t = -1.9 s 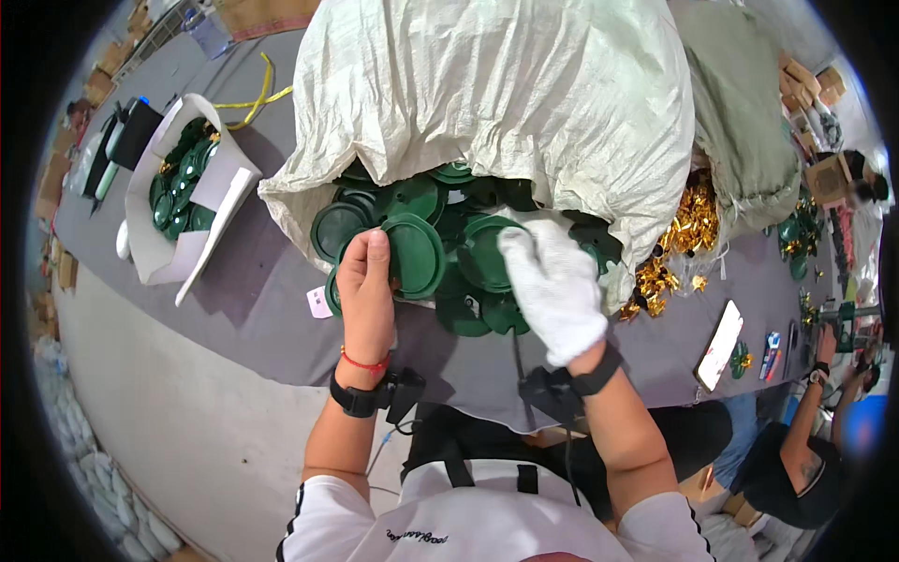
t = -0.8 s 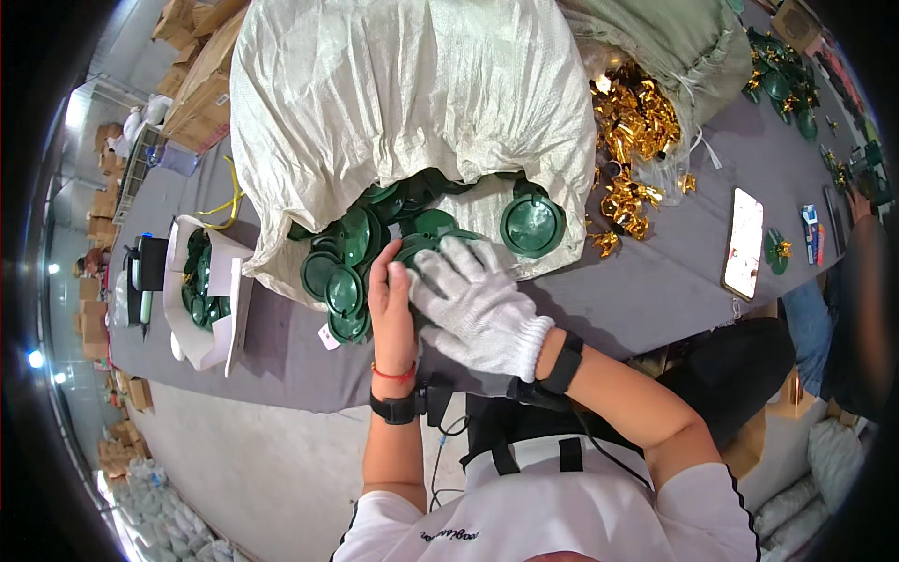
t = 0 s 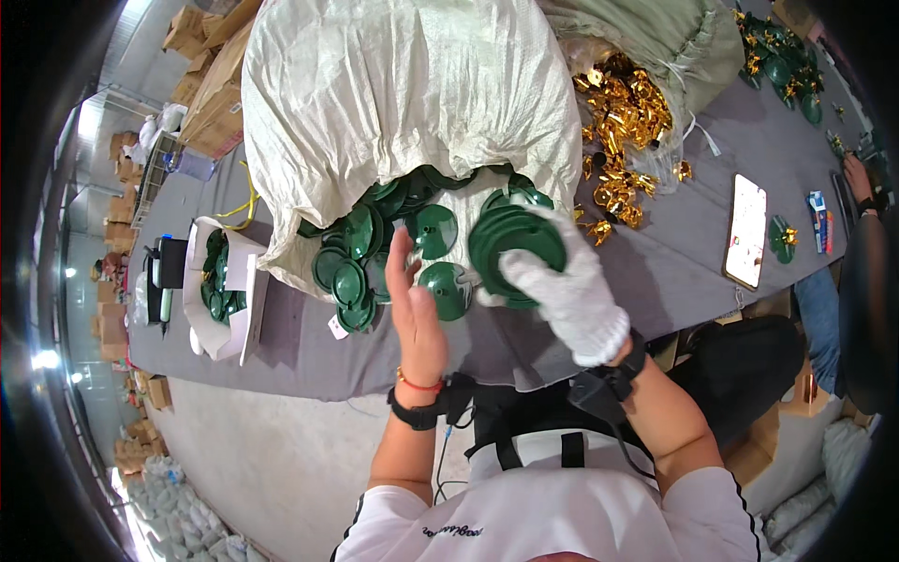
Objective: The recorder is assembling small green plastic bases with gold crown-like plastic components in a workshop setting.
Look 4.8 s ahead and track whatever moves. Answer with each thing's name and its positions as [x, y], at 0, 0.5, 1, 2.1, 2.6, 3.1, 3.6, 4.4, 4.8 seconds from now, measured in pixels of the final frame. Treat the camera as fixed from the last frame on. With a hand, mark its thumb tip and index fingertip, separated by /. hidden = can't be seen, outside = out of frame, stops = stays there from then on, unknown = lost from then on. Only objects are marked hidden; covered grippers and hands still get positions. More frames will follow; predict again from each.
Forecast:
stack of green plastic bases: [515, 253] [584, 343] [598, 312] [573, 370] [570, 301] [565, 297] [605, 303] [580, 386] [588, 404]
green plastic base: [444, 291] [507, 294] hidden hidden hidden hidden hidden hidden hidden
green plastic base: hidden hidden hidden [592, 358] [591, 280] [584, 277] [619, 296] [633, 356] hidden
gold plastic crown: hidden hidden hidden [616, 330] [625, 264] [610, 268] [628, 284] [654, 354] hidden
left hand: [428, 286]/[409, 234] [467, 296]/[494, 285] [563, 292]/[598, 270] [566, 339]/[601, 322] [565, 243]/[603, 258] [565, 247]/[599, 260] [616, 269]/[611, 262] [578, 329]/[622, 340] [595, 361]/[626, 378]
right hand: [507, 258]/[513, 216] [575, 368]/[578, 299] [591, 352]/[605, 288] [628, 345]/[620, 351] [641, 293]/[639, 279] [619, 280]/[618, 277] [626, 272]/[626, 276] [646, 372]/[646, 332] [670, 270]/[685, 241]

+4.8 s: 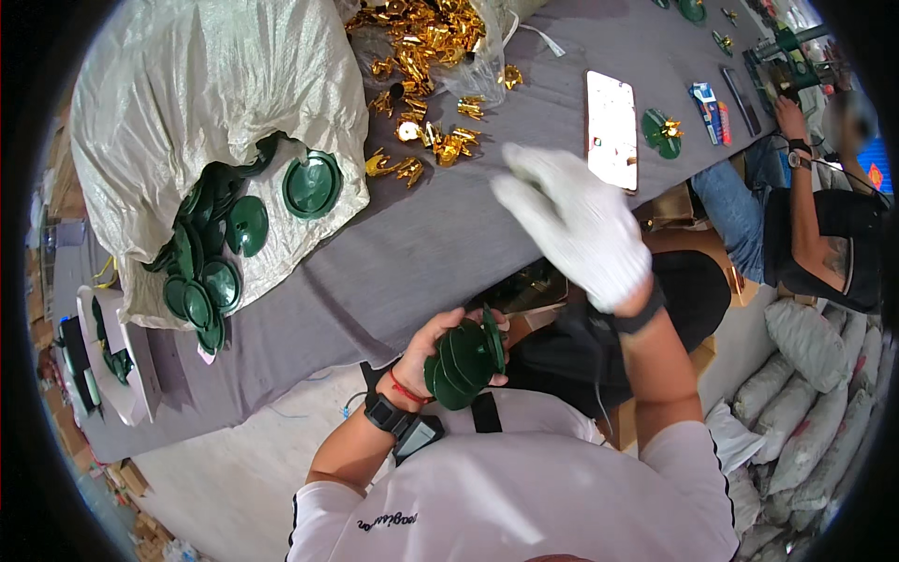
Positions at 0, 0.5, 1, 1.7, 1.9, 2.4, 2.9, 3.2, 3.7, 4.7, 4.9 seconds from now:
stack of green plastic bases: [465, 360] [441, 337] [475, 354] [480, 354] [466, 358] [481, 356] [479, 364] [479, 362] [467, 352] [485, 356] [490, 359]
green plastic base: [493, 339] [452, 311] [493, 333] [513, 319] hidden hidden hidden hidden hidden hidden hidden
gold plastic crown: hidden [510, 135] [520, 129] [520, 129] [520, 129] [521, 330] [521, 354] [515, 345] [517, 280] hidden hidden
gold plastic crown: [409, 170] [409, 170] [409, 170] [409, 170] [409, 170] [409, 170] [409, 170] [409, 170] [409, 170] [525, 343] [521, 345]
left hand: [456, 312]/[502, 321] [411, 286]/[467, 283] [469, 308]/[504, 300] [489, 309]/[508, 295] [465, 315]/[499, 308] [484, 303]/[510, 316] [496, 308]/[514, 330] [495, 309]/[507, 329] [465, 311]/[500, 304] [486, 309]/[516, 312] [498, 312]/[522, 318]
right hand: [503, 193]/[520, 154] [497, 158]/[517, 163] [529, 306]/[523, 326] [541, 300]/[561, 310] [532, 161]/[556, 151] [522, 344]/[527, 335] [529, 369]/[525, 352] [516, 365]/[519, 352] [534, 280]/[553, 277] [535, 343]/[518, 335] [538, 325]/[523, 327]

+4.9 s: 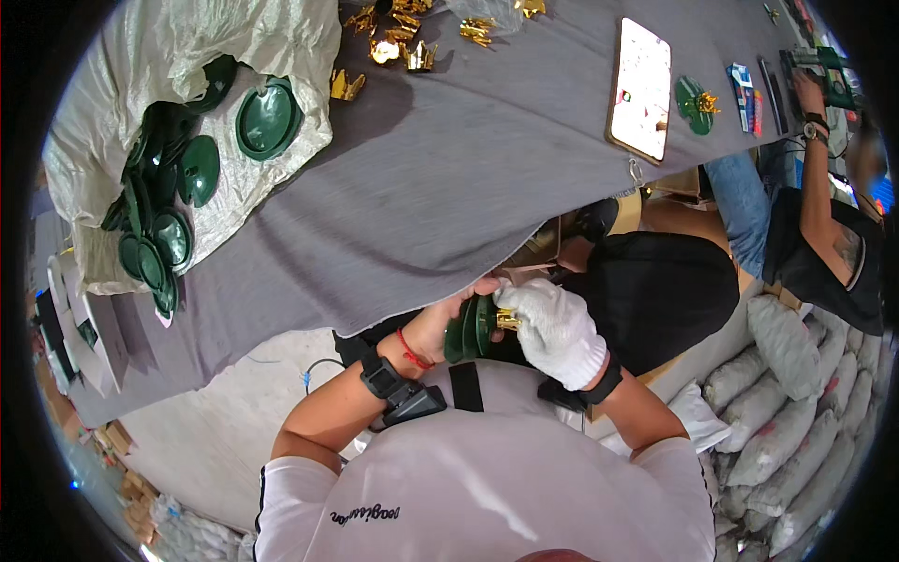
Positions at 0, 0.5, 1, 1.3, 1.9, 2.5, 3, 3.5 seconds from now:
stack of green plastic bases: [469, 329] [456, 311] [419, 324] [428, 315] [427, 315] [435, 325] [460, 322] [456, 308]
green plastic base: [486, 325] [502, 269] hidden hidden hidden hidden hidden hidden
green plastic base: hidden hidden hidden hidden hidden [442, 317] [469, 318] [494, 270]
gold plastic crown: [507, 319] [518, 271] hidden hidden hidden hidden hidden hidden
gold plastic crown: [346, 86] [346, 86] [346, 86] [346, 86] [346, 86] [479, 261] [493, 313] [509, 259]
left hand: [483, 275]/[510, 284] [463, 255]/[498, 263] [410, 268]/[453, 267] [425, 269]/[462, 265] [423, 260]/[457, 262] [428, 268]/[467, 270] [466, 266]/[501, 269] [456, 257]/[491, 262]
right hand: [528, 297]/[511, 297] [542, 266]/[538, 245] [601, 30]/[660, 25] [602, 49]/[666, 56] [565, 1]/outside [495, 261]/[497, 248] [504, 318]/[507, 309] [531, 278]/[537, 263]

